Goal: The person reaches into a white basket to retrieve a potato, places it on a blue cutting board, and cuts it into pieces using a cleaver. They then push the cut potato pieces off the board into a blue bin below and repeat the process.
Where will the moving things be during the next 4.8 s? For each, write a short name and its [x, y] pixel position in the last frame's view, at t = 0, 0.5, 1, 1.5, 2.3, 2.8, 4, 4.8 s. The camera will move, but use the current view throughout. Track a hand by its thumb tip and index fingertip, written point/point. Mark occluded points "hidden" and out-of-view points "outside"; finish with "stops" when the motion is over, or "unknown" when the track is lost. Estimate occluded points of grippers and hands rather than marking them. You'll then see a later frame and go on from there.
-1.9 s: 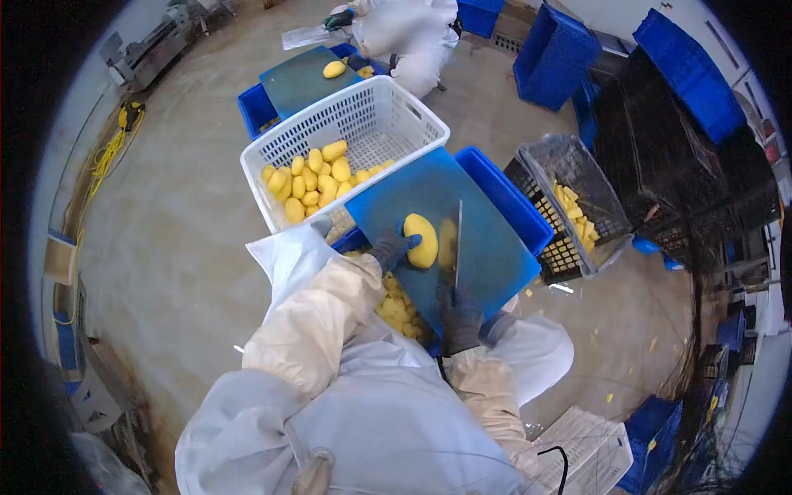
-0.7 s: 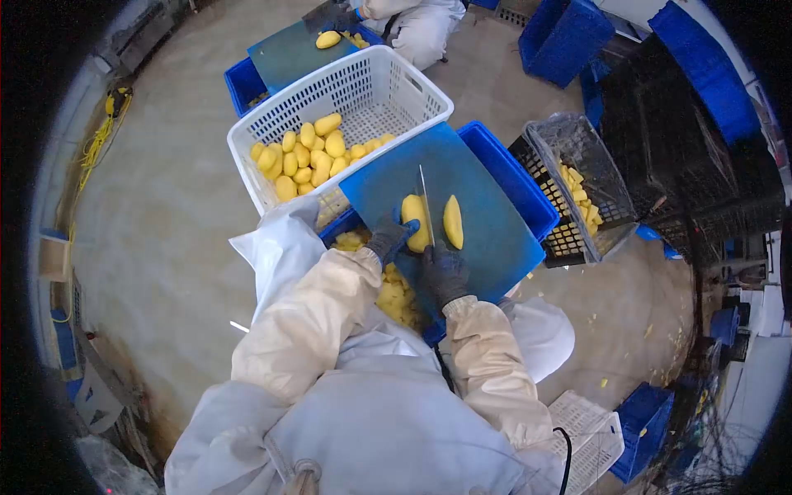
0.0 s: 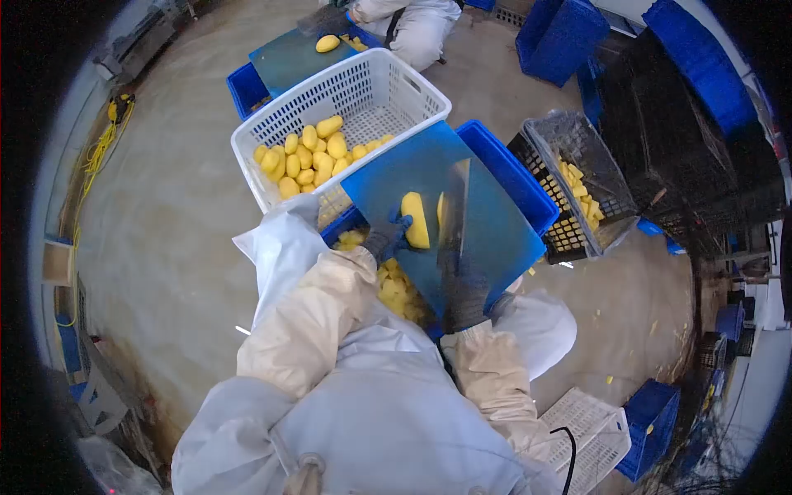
steel cleaver: [455, 210] [421, 215] [400, 219] [422, 212] [416, 196] [424, 202] [431, 235] [414, 233]
peeled yellow potato: [415, 220] [413, 220] [413, 220] [418, 219] [418, 216] [421, 219] [400, 232] [401, 231]
left hand: [413, 218]/[411, 205] [414, 219]/[411, 201] [399, 228]/[398, 219] [415, 219]/[411, 205] [416, 220]/[409, 206] [420, 220]/[407, 200] [396, 237]/[389, 224] [394, 236]/[388, 225]
right hand: [446, 260]/[454, 258] [424, 273]/[428, 266] [413, 276]/[416, 272] [426, 273]/[429, 266] [413, 245]/[422, 249] [420, 246]/[431, 248] [430, 278]/[438, 282] [417, 280]/[427, 287]

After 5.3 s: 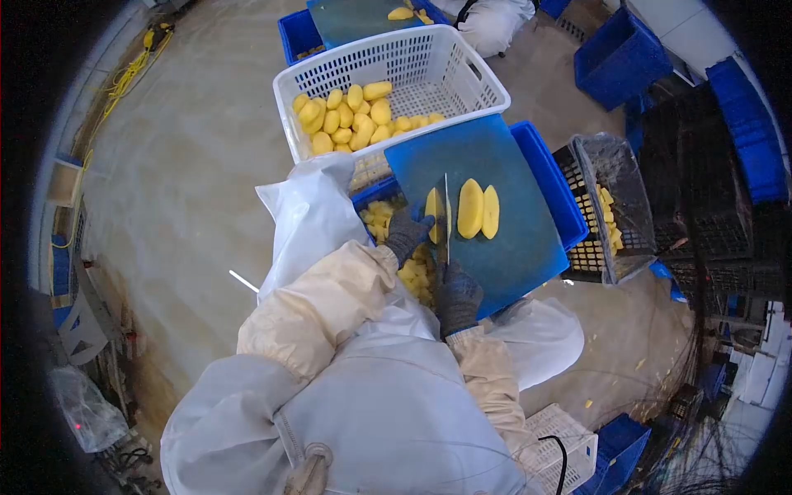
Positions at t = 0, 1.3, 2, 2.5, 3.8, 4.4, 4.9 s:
steel cleaver: [444, 219] [439, 199] [457, 204] [516, 227] [491, 284] [513, 286] [526, 281]
peeled yellow potato: [434, 215] [438, 211] [447, 210] [450, 210] [469, 258] [463, 248] hidden
left hand: [433, 219]/[427, 202] [431, 217]/[425, 200] [421, 201]/[417, 183] [442, 208]/[447, 190] [464, 267]/[471, 256] [467, 252]/[466, 236] [483, 200]/[501, 191]
right hand: [439, 267]/[449, 275] [436, 247]/[444, 244] [453, 248]/[462, 247] [490, 275]/[505, 261] [478, 334]/[487, 329] [489, 322]/[486, 327] [507, 313]/[502, 316]

